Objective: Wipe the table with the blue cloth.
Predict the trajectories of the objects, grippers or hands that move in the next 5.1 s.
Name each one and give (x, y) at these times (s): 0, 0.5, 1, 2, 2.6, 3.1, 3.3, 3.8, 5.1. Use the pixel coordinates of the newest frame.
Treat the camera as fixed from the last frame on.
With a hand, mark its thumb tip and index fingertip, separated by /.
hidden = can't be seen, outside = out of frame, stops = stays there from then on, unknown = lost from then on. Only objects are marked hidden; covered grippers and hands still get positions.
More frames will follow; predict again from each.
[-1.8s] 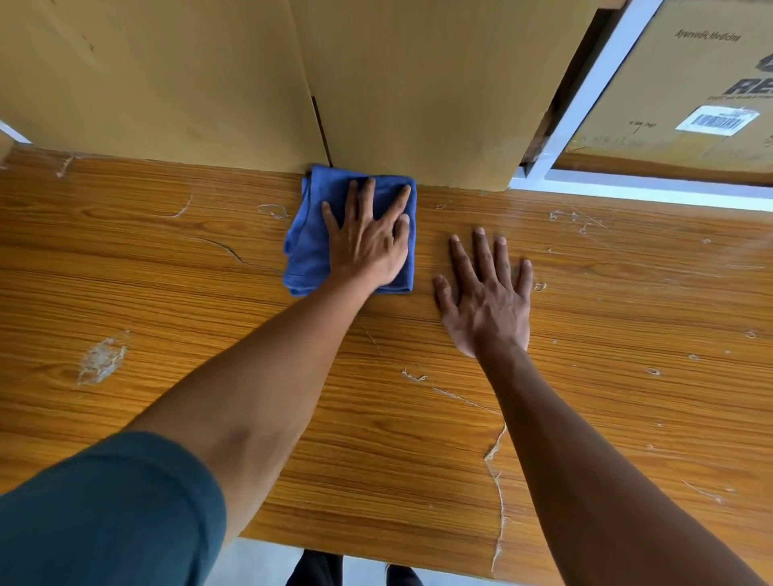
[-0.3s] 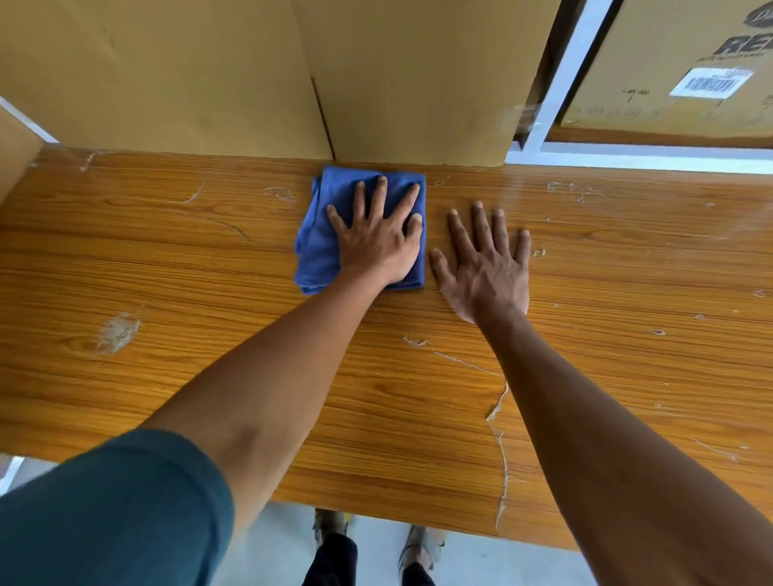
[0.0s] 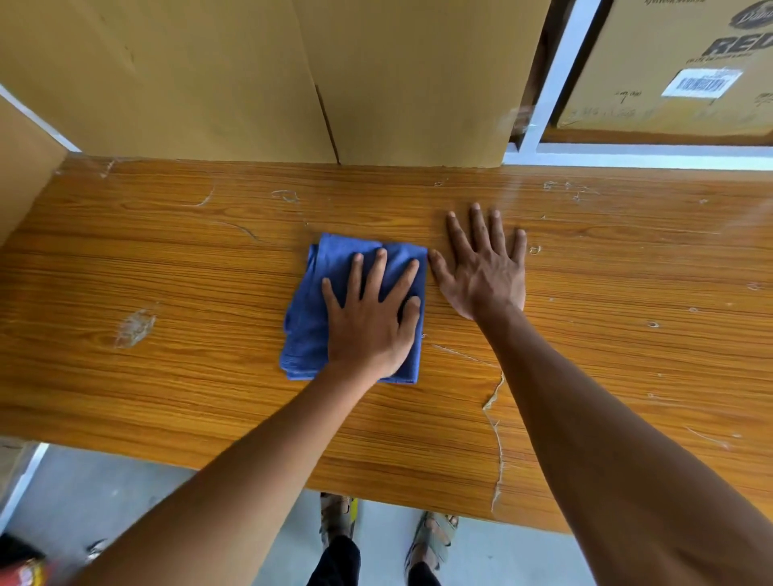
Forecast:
folded blue cloth: (358, 309) (354, 311) (343, 321) (356, 274) (351, 295) (329, 362) (336, 360) (360, 337) (440, 358)
left hand: (410, 298)/(406, 262) (406, 303)/(403, 266) (397, 317)/(394, 279) (411, 267)/(401, 234) (401, 284)/(393, 250) (384, 352)/(378, 311) (391, 352)/(381, 309) (413, 328)/(397, 288) (499, 351)/(488, 309)
right hand: (435, 247)/(459, 209) (437, 270)/(456, 231) (441, 312)/(455, 271) (438, 308)/(454, 267) (439, 309)/(456, 268) (439, 309)/(455, 268) (438, 310)/(454, 269) (447, 312)/(456, 273) (541, 344)/(546, 301)

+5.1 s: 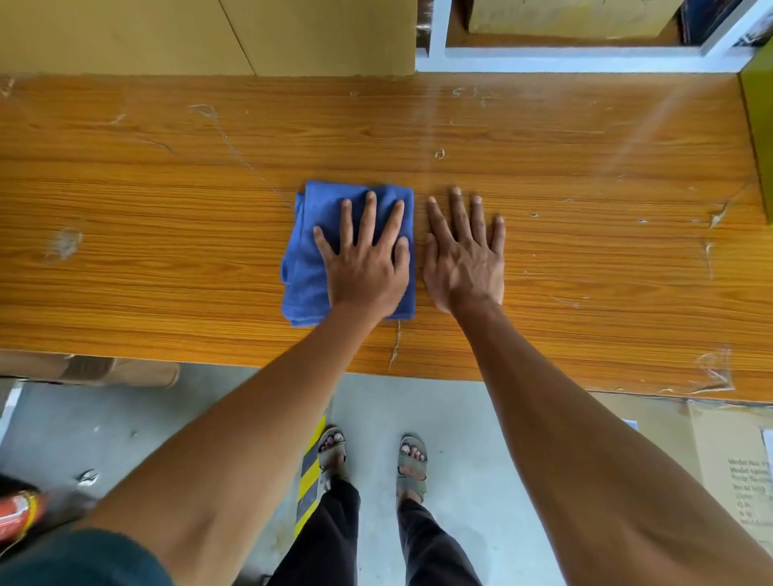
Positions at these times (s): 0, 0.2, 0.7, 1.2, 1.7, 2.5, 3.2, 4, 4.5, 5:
folded blue cloth: (350, 253) (353, 297) (348, 308) (350, 290) (356, 241) (366, 156) (372, 121) (324, 131) (347, 125) (360, 166)
left hand: (400, 243)/(393, 207) (401, 288)/(395, 247) (397, 301)/(393, 260) (400, 283)/(396, 243) (406, 231)/(403, 196) (414, 142)/(412, 114) (419, 104)/(416, 78) (359, 97)/(344, 78) (391, 107)/(386, 81) (410, 159)/(411, 129)
right hand: (433, 232)/(440, 195) (433, 233)/(441, 195) (434, 233)/(441, 196) (435, 233)/(441, 196) (449, 186)/(456, 151) (451, 171)/(461, 135) stops

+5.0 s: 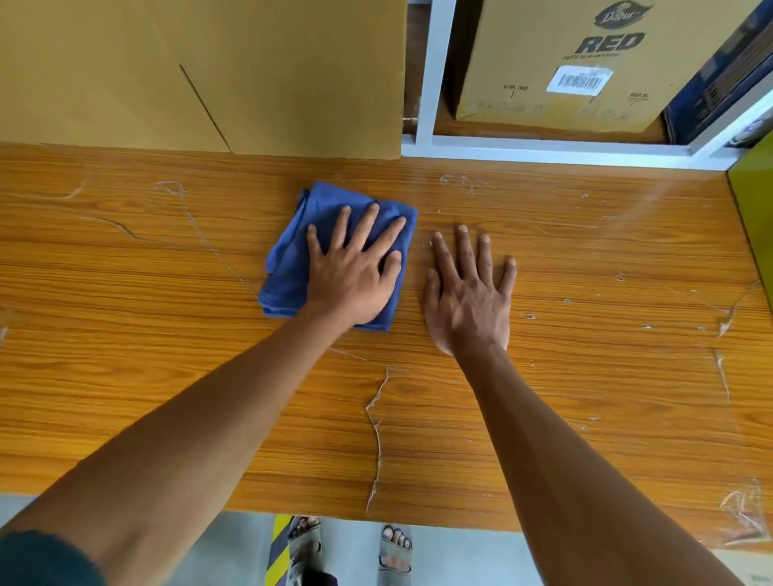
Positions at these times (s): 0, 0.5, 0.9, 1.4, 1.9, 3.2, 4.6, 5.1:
folded blue cloth: (339, 257) (348, 275) (360, 237) (386, 337) (387, 333) (455, 214) (479, 247) (494, 252)
left hand: (395, 253)/(396, 220) (402, 272)/(399, 236) (414, 231)/(411, 199) (406, 299)/(410, 262) (307, 288)/(314, 257) (378, 217)/(380, 184) (387, 220)/(381, 183) (388, 219)/(381, 183)
right hand: (437, 269)/(448, 230) (438, 269)/(449, 232) (440, 268)/(450, 232) (480, 301)/(485, 275) (329, 321)/(343, 274) (411, 197)/(424, 164) (432, 224)/(454, 192) (459, 233)/(460, 197)

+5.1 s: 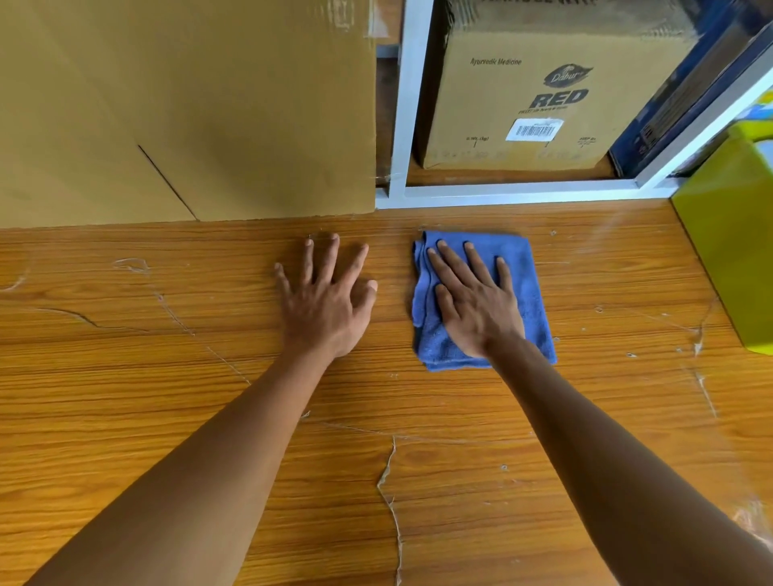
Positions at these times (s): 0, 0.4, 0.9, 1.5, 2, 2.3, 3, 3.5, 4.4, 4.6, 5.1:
folded blue cloth: (481, 300) (481, 300) (480, 308) (494, 302) (465, 387) (460, 313) (452, 318) (466, 372) (501, 340) (509, 371) (513, 382)
left hand: (372, 278)/(360, 241) (373, 277)/(359, 241) (372, 278)/(361, 241) (372, 278)/(361, 241) (372, 297)/(363, 261) (362, 330)/(358, 291) (361, 338)/(353, 298) stops
right hand: (444, 285)/(440, 247) (435, 290)/(443, 250) (430, 298)/(439, 258) (444, 293)/(451, 252) (410, 382)/(417, 330) (417, 302)/(419, 263) (404, 309)/(413, 270) (409, 364)/(419, 315) (451, 333)/(459, 288) (455, 363)/(463, 314) (456, 381)/(462, 331)

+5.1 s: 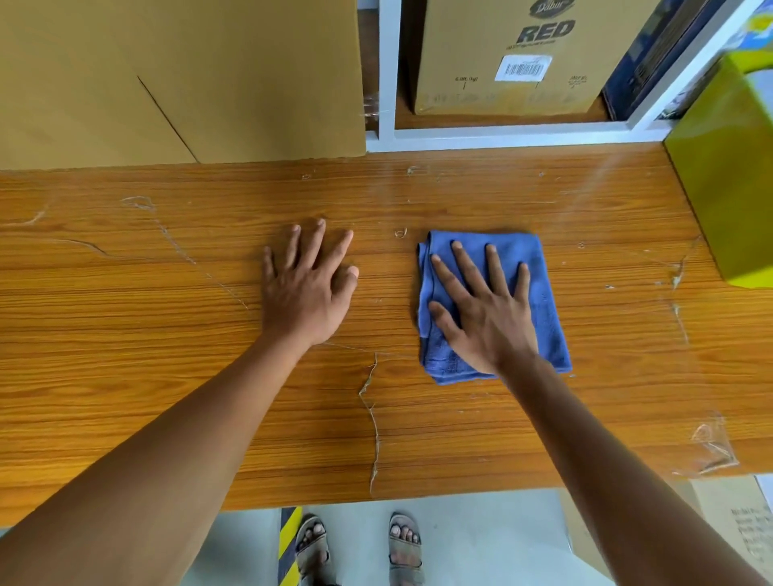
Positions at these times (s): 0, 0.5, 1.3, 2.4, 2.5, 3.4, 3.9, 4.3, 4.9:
folded blue cloth: (490, 304) (471, 256) (429, 294) (426, 349) (424, 362) (421, 311) (413, 341) (419, 352) (418, 308)
left hand: (351, 263)/(343, 227) (352, 263)/(345, 227) (335, 327)/(325, 286) stops
right hand: (436, 303)/(444, 260) (420, 252)/(429, 213) (378, 295)/(389, 253) (364, 348)/(383, 298) (362, 363)/(384, 312) (365, 306)/(383, 263) (354, 337)/(368, 289) (362, 347)/(380, 298) (363, 303)/(382, 260)

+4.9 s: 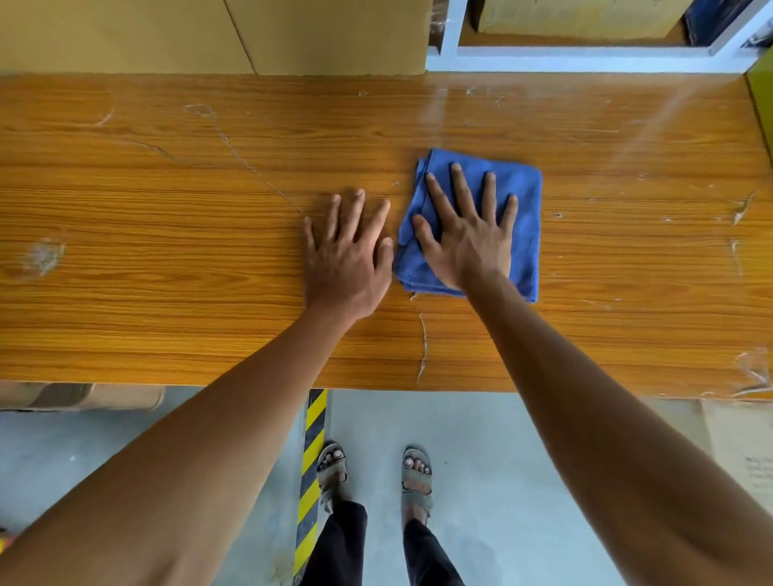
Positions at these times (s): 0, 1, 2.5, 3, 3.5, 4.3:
folded blue cloth: (472, 226) (548, 278) (574, 243) (574, 283) (575, 267) (557, 190)
left hand: (386, 238)/(380, 199) (456, 262)/(443, 225) (468, 241)/(451, 204) stops
right hand: (420, 215)/(439, 177) (492, 265)/(512, 222) (518, 232)/(538, 190) (514, 278)/(531, 231) (517, 268)/(532, 219) (505, 184)/(517, 146)

